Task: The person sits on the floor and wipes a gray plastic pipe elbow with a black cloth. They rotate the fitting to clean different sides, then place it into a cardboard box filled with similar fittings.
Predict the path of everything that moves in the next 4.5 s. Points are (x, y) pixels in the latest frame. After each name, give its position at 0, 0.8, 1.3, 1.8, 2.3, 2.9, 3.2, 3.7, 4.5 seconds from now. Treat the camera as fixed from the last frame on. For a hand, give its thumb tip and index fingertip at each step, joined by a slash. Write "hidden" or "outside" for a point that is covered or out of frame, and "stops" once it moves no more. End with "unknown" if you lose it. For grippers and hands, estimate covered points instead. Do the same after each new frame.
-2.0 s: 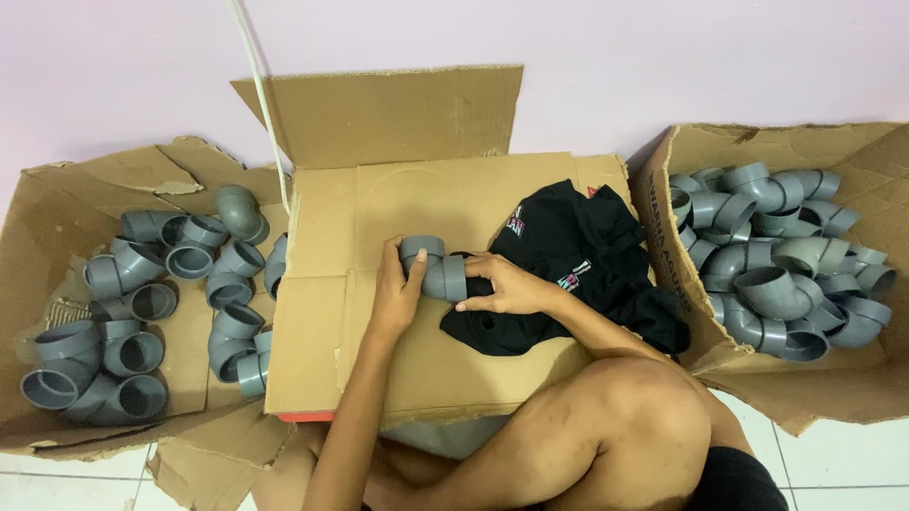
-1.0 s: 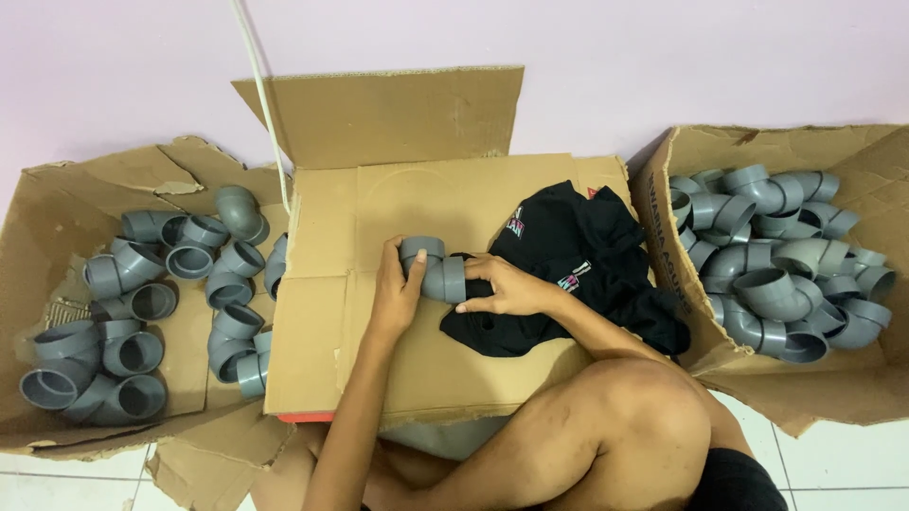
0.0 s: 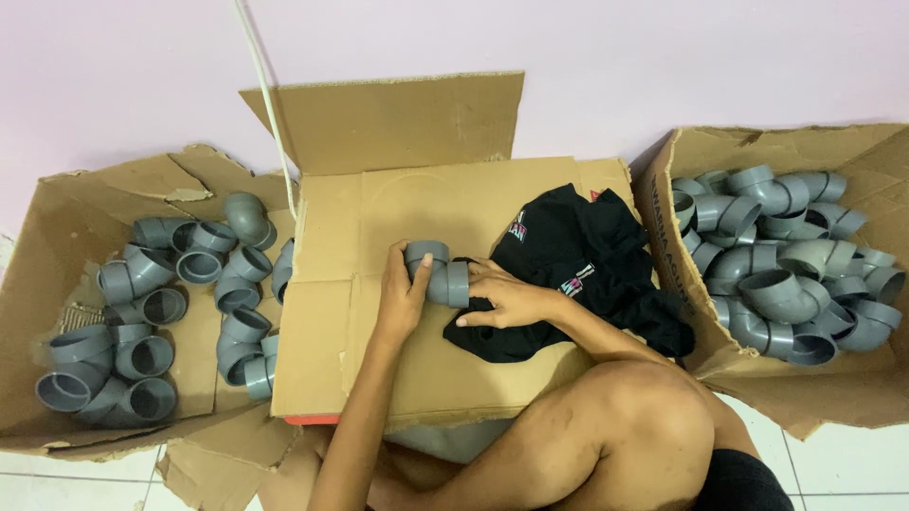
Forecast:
left hand: (426, 251)/(417, 243) (440, 259)/(419, 247) (439, 259)/(418, 256) (429, 257)/(411, 260) (432, 260)/(414, 262) stops
right hand: (454, 324)/(453, 317) (452, 332)/(438, 309) (460, 312)/(467, 304) (457, 306)/(447, 297) (452, 320)/(469, 313) (457, 323)/(464, 310) (457, 310)/(465, 302) (457, 316)/(455, 307) (464, 318)/(455, 302)

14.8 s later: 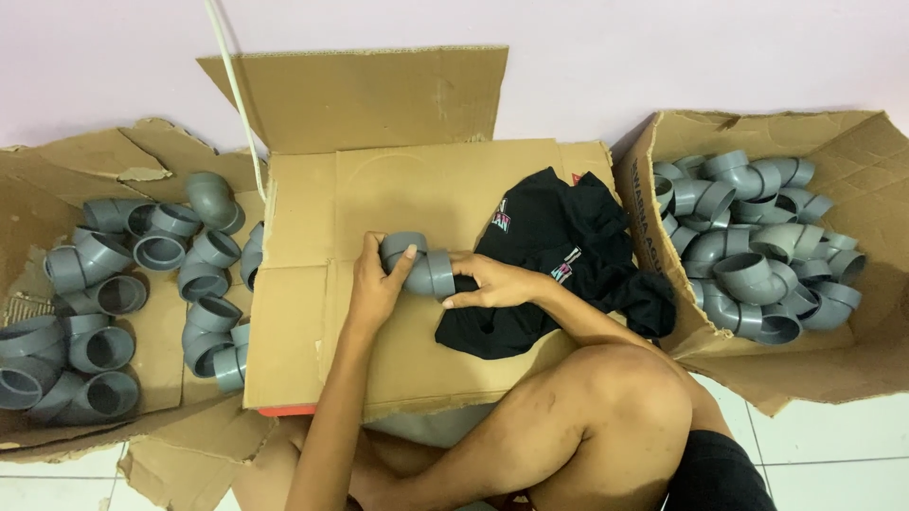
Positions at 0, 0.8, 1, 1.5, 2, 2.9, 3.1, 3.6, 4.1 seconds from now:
left hand: (412, 246)/(394, 249) (413, 245)/(395, 250) (416, 249)/(393, 252) (418, 254)/(387, 247) (416, 250)/(383, 245) (402, 242)/(379, 259) (402, 241)/(380, 259) (398, 239)/(382, 255) (389, 242)/(382, 249)
right hand: (440, 303)/(426, 295) (444, 302)/(429, 298) (441, 302)/(428, 294) (439, 277)/(429, 269) (452, 253)/(439, 220) (443, 283)/(428, 234) (441, 283)/(425, 229) (445, 280)/(438, 231) (445, 270)/(442, 232)

